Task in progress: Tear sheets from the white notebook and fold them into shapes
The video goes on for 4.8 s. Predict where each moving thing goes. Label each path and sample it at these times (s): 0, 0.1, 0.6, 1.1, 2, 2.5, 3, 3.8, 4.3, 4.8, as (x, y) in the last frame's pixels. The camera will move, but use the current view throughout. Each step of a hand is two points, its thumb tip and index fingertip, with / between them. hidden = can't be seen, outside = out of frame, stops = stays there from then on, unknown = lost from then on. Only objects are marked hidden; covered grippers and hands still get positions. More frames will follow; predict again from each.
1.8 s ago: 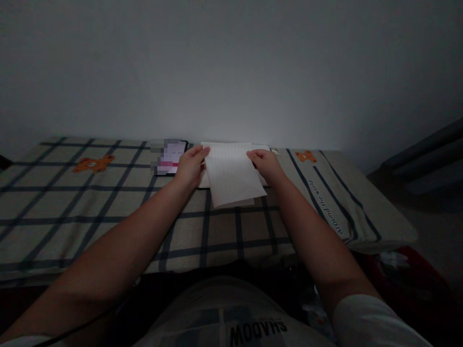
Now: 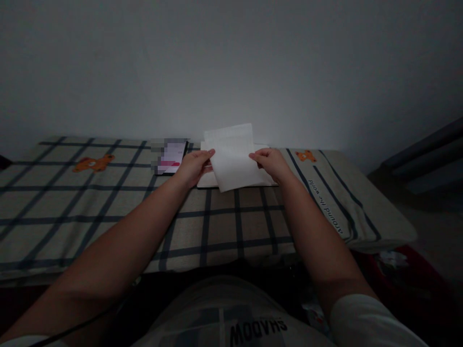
white paper sheet: (233, 156) (232, 156) (236, 154) (233, 155) (238, 148) (239, 146) (239, 143) (235, 142) (238, 172) (246, 185)
left hand: (216, 149)/(213, 155) (217, 150)/(212, 157) (217, 149)/(216, 155) (215, 151)/(211, 157) (220, 155)/(218, 162) (222, 158)/(217, 164) (223, 159)/(217, 166) (209, 150)/(211, 153) (221, 161)/(219, 166) (228, 163)/(228, 165)
right hand: (248, 155)/(252, 160) (249, 154)/(252, 159) (250, 152)/(251, 158) (249, 151)/(252, 159) (254, 149)/(254, 153) (256, 147)/(256, 150) (257, 145)/(258, 152) (250, 151)/(254, 158) (250, 150)/(246, 145) (233, 162)/(234, 164)

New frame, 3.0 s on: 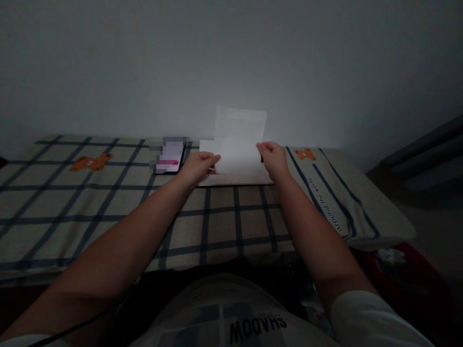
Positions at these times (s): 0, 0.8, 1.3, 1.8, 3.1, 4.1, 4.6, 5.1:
white paper sheet: (239, 142) (234, 141) (237, 170) (246, 184) (249, 181) (251, 189) (251, 187) (246, 184)
left hand: (223, 158)/(216, 165) (208, 148)/(210, 152) (220, 159)/(219, 165) (227, 161)/(228, 164) (222, 169)/(226, 171) (228, 181)/(234, 183) (229, 179)/(236, 175) (228, 156)/(226, 160)
right hand: (257, 144)/(257, 150) (250, 149)/(253, 157) (249, 149)/(246, 144) (233, 160)/(233, 163) (246, 158)/(248, 162) (244, 161)/(245, 166) (244, 161)/(245, 165) (242, 159)/(242, 163)

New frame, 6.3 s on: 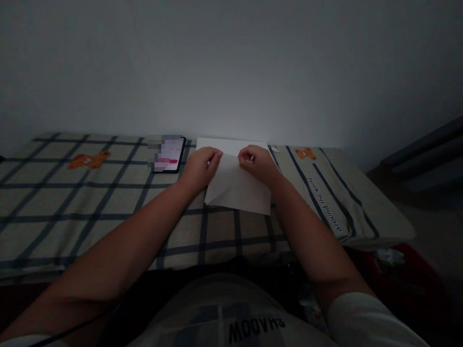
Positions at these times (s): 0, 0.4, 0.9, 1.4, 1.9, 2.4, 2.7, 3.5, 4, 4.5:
white paper sheet: (238, 183) (234, 184) (230, 183) (225, 173) (233, 170) (234, 166) (238, 175) (231, 162) (228, 171) (231, 173)
left hand: (220, 154)/(221, 161) (225, 158)/(222, 161) (218, 154)/(218, 160) (208, 147)/(207, 152) (213, 152)/(211, 154) (211, 151)/(208, 153) (223, 166)/(221, 157) (214, 153)/(206, 158) (213, 149)/(205, 159) (209, 146)/(208, 151)
right hand: (241, 159)/(240, 161) (242, 162)/(242, 163) (244, 161)/(246, 163) (257, 158)/(257, 158) (259, 146)/(259, 150) (253, 150)/(253, 149) (251, 152)/(252, 157) (247, 146)/(255, 156) (244, 152)/(251, 161) (243, 152)/(254, 161)

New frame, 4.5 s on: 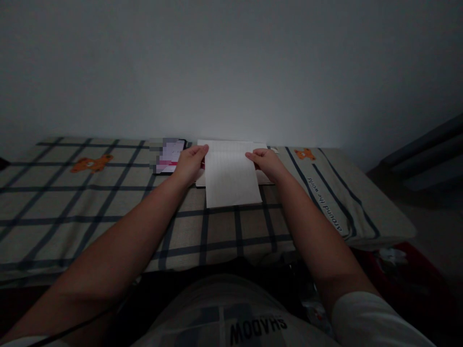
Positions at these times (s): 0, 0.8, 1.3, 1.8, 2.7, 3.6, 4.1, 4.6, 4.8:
white paper sheet: (231, 174) (233, 174) (231, 164) (232, 157) (230, 149) (233, 143) (233, 141) (235, 140) (237, 139)
left hand: (209, 148)/(209, 153) (209, 150)/(207, 149) (214, 153)/(207, 154) (213, 154)/(211, 154) (209, 153)/(209, 151) (212, 155)/(212, 154) (211, 158)/(211, 151) stops
right hand: (243, 154)/(254, 162) (244, 154)/(253, 162) (247, 149)/(251, 156) (249, 149)/(251, 153) (246, 152)/(249, 155) (251, 150)/(253, 153) (250, 150)/(253, 153) (252, 149)/(255, 153) (254, 149)/(256, 152)

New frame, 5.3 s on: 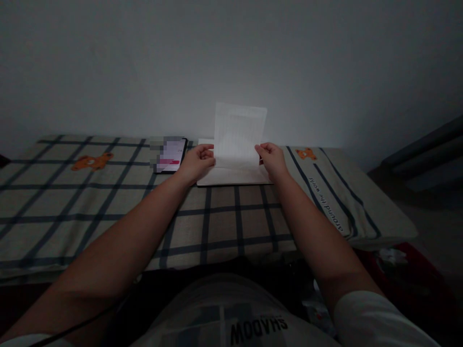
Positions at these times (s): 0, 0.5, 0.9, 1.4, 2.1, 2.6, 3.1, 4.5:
white paper sheet: (239, 136) (244, 133) (245, 133) (240, 131) (240, 130) (235, 136) (241, 145) (235, 151)
left hand: (216, 163)/(215, 149) (220, 160)/(216, 154) (219, 157)/(217, 156) (213, 159)/(211, 158) (214, 161)/(211, 157) (214, 151)/(211, 148) (221, 161)/(219, 142) unknown
right hand: (255, 147)/(258, 150) (259, 143)/(262, 147) (260, 140)/(264, 147) (256, 141)/(259, 147) (256, 142)/(259, 145) (255, 143)/(259, 149) (260, 138)/(260, 143) (266, 136)/(268, 134)

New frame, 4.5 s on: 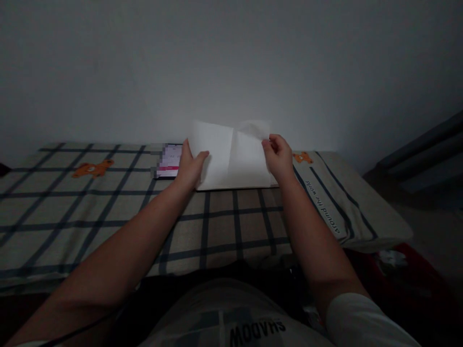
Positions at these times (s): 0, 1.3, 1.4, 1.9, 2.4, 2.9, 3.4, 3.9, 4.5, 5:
white paper sheet: (233, 156) (233, 144) (232, 147) (234, 146) (233, 149) (235, 164) (233, 202) stops
right hand: (262, 142)/(264, 140) (231, 106)/(230, 112) (231, 109)/(230, 115) (232, 108)/(229, 113) (233, 110)/(229, 116) (238, 112)/(236, 119) (234, 165)/(233, 169) (230, 167)/(229, 171) stops

